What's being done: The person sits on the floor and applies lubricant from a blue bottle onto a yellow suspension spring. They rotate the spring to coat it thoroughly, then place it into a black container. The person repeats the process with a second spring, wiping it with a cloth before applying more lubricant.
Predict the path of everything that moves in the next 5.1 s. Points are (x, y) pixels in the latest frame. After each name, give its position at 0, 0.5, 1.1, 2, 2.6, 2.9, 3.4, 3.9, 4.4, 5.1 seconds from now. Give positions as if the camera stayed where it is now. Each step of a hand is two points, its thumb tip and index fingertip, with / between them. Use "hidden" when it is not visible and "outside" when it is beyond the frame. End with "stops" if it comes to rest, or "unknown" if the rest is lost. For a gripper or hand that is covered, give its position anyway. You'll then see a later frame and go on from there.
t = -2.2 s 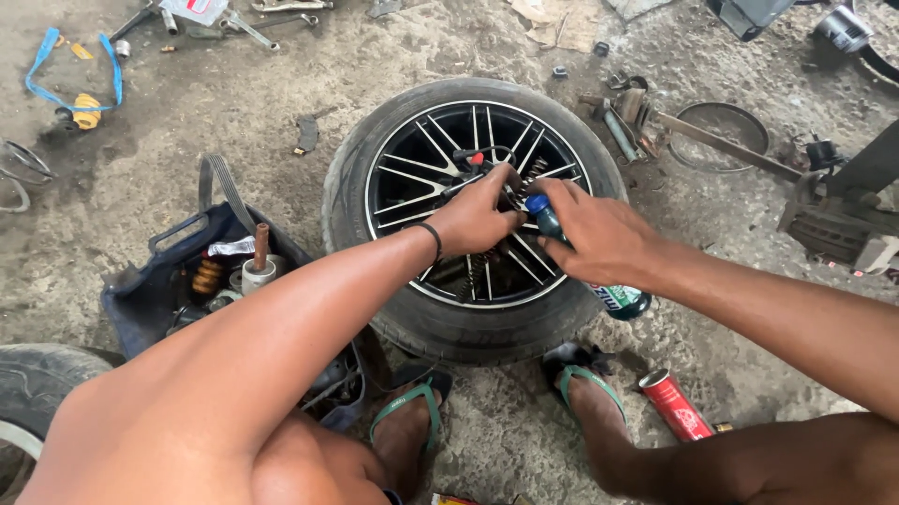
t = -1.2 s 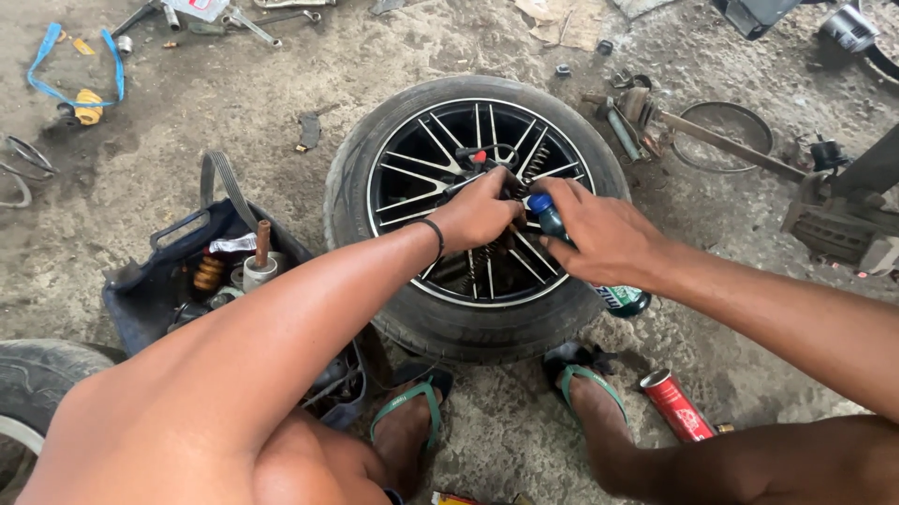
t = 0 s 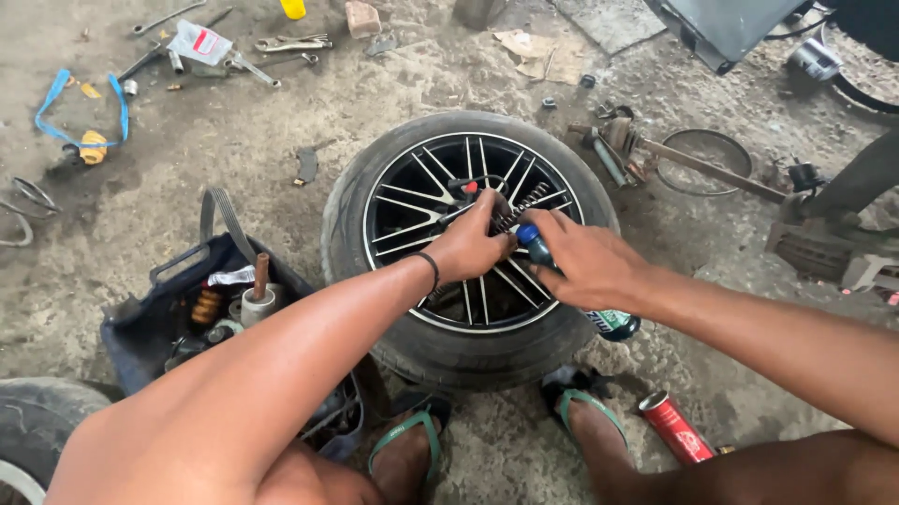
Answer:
long dark coil spring: (490, 233) (493, 235) (493, 236) (491, 236) (502, 229) (478, 219) (493, 231) (493, 225) (488, 235) (482, 239)
left hand: (513, 237)/(506, 214) (510, 247)/(517, 230) (515, 244)/(513, 218) (496, 234)/(520, 222) (494, 236)/(513, 221) (475, 227)/(476, 215) (513, 238)/(504, 227) (509, 204)/(506, 221) (514, 228)/(514, 237) (514, 232)/(506, 234)
right hand: (533, 268)/(524, 216) (532, 268)/(523, 217) (531, 271)/(522, 220) (533, 272)/(522, 218) (534, 273)/(521, 221) (535, 276)/(523, 221) (531, 283)/(517, 228) stops

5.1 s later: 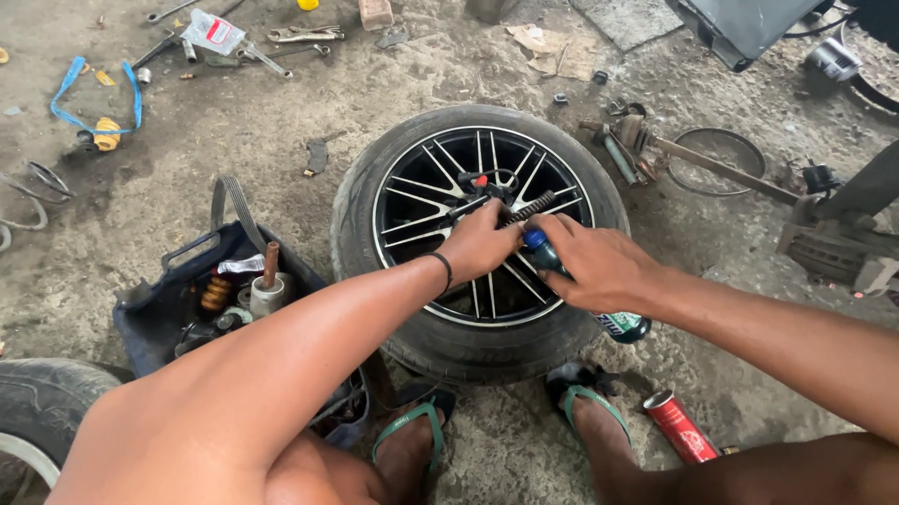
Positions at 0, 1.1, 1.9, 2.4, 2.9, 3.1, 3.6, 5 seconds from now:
long dark coil spring: (492, 231) (492, 238) (491, 243) (489, 250) (484, 261) (483, 262) (480, 262) (484, 271)
left hand: (524, 225)/(515, 228) (522, 224)/(517, 227) (523, 230)/(521, 223) (521, 241)/(518, 226) (526, 245)/(533, 230) (524, 245)/(529, 221) (518, 241)/(522, 226) (527, 241)/(543, 212)

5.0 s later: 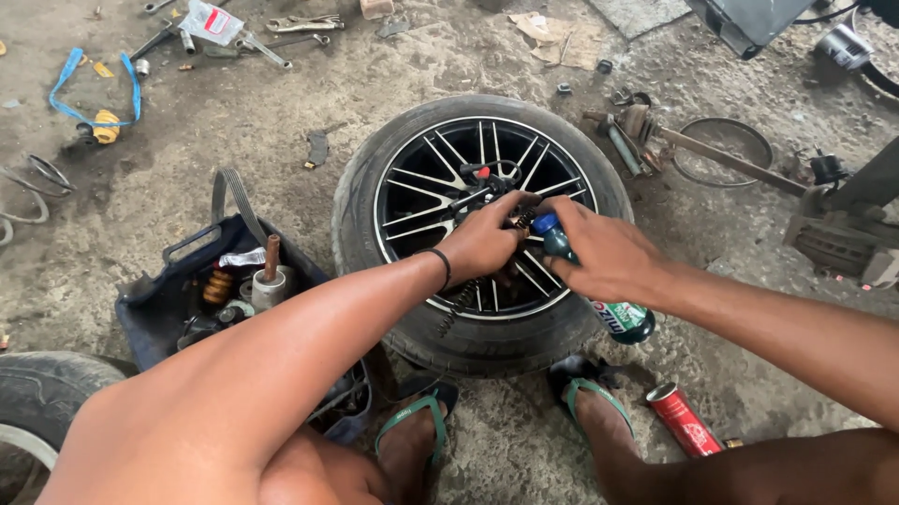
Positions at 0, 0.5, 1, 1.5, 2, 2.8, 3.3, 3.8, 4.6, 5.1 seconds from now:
long dark coil spring: (486, 264) (483, 261) (489, 254) (489, 246) (486, 245) (488, 252) (491, 247) (494, 247) (495, 242) (505, 242)
left hand: (530, 233)/(546, 203) (530, 236)/(544, 189) (530, 225)/(529, 210) (518, 217)/(534, 194) (521, 221)/(528, 194) (530, 235)/(520, 216) (529, 224)/(529, 215) (528, 237)/(519, 220) (528, 232)/(524, 212) (531, 235)/(538, 201)

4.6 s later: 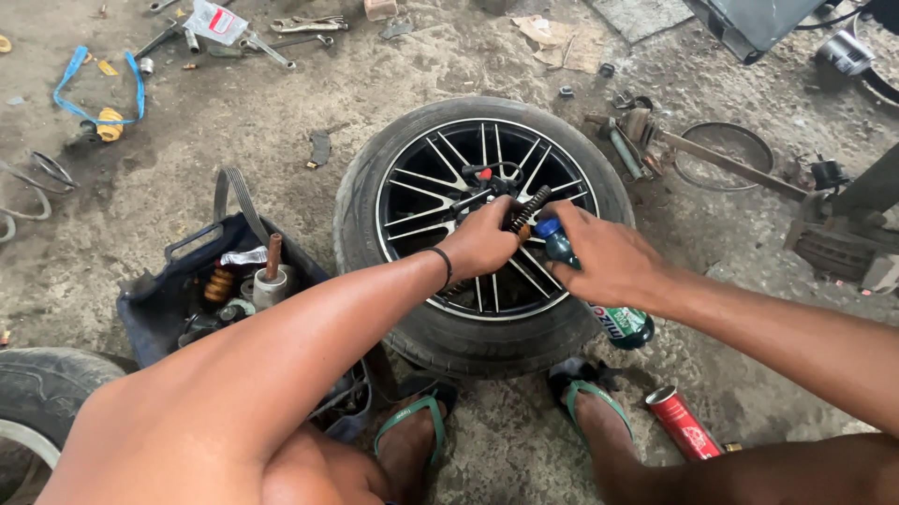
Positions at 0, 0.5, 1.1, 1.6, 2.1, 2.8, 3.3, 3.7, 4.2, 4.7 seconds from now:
long dark coil spring: (496, 243) (506, 243) (504, 241) (510, 235) (510, 237) (513, 232) (516, 232) (523, 228) (525, 229) (524, 216)
left hand: (530, 233)/(525, 213) (532, 236)/(540, 203) (521, 235)/(529, 221) (529, 234)/(532, 216) (522, 244)/(538, 215) (522, 239)/(533, 222) (527, 248)/(539, 217) (526, 239)/(535, 213) (525, 260)/(534, 215) (525, 232)/(531, 197)

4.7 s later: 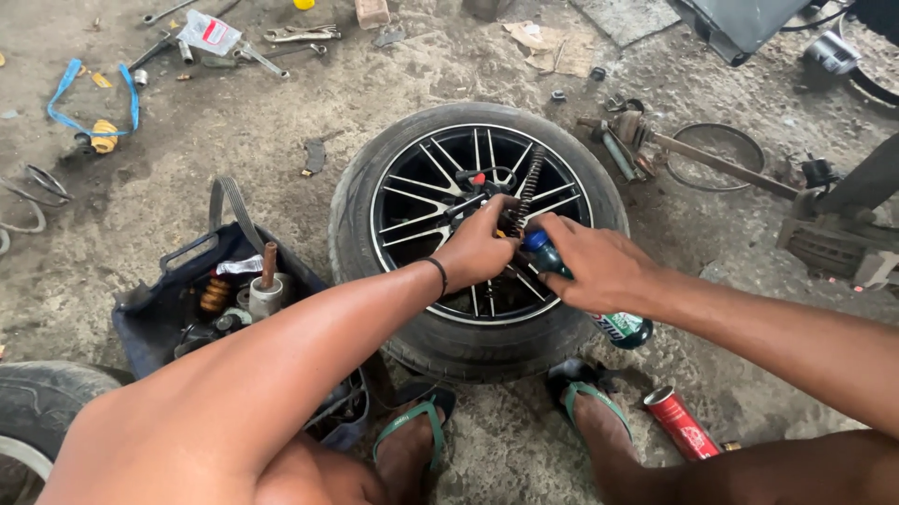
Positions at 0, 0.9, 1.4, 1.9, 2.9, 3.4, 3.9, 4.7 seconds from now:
long dark coil spring: (517, 222) (503, 236) (512, 224) (516, 210) (510, 192) (514, 190) (505, 190) (507, 206)
left hand: (518, 238)/(524, 203) (519, 252)/(525, 231) (520, 236)/(526, 221) (512, 225)/(524, 211) (515, 206)/(519, 194) (514, 203)/(526, 194) (511, 206)/(494, 201) (524, 206)/(507, 203)
right hand: (541, 279)/(533, 228) (542, 279)/(533, 228) (541, 282)/(529, 230) (539, 287)/(526, 237) (535, 297)/(524, 251) stops

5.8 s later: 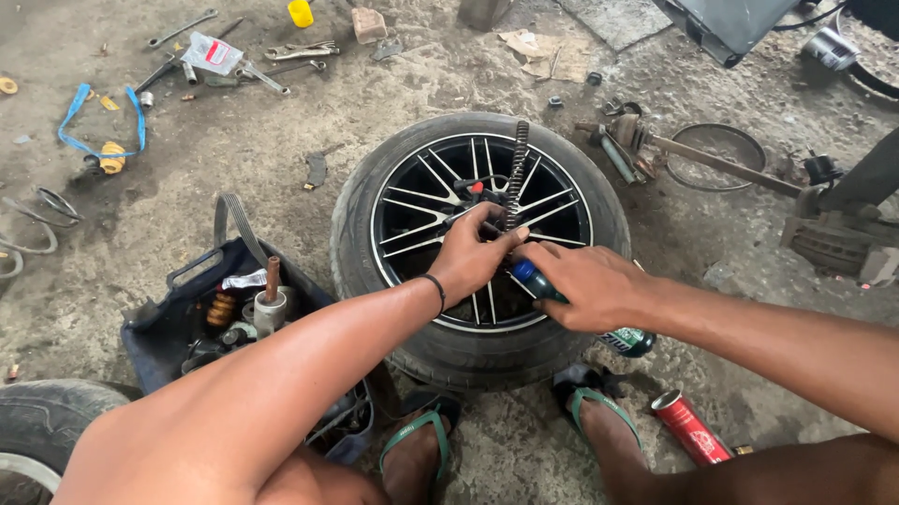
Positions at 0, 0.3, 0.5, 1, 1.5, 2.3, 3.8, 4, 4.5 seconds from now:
long dark coil spring: (511, 205) (510, 205) (507, 205) (509, 202) (503, 199) (502, 219) (501, 240) (494, 242) (500, 258)
left hand: (530, 228)/(514, 219) (526, 229)/(515, 218) (514, 226)/(509, 217) (520, 225)/(519, 212) (525, 225)/(509, 219) (520, 236)/(504, 231) (509, 260)/(519, 235) (517, 244)/(517, 234) (518, 260)/(507, 247)
right hand: (537, 308)/(524, 263) (540, 307)/(524, 260) (540, 307)/(524, 261) (543, 307)/(527, 263) (541, 309)/(525, 265) (541, 313)/(525, 265) (537, 298)/(523, 246) (538, 296)/(526, 243) (543, 289)/(533, 237)

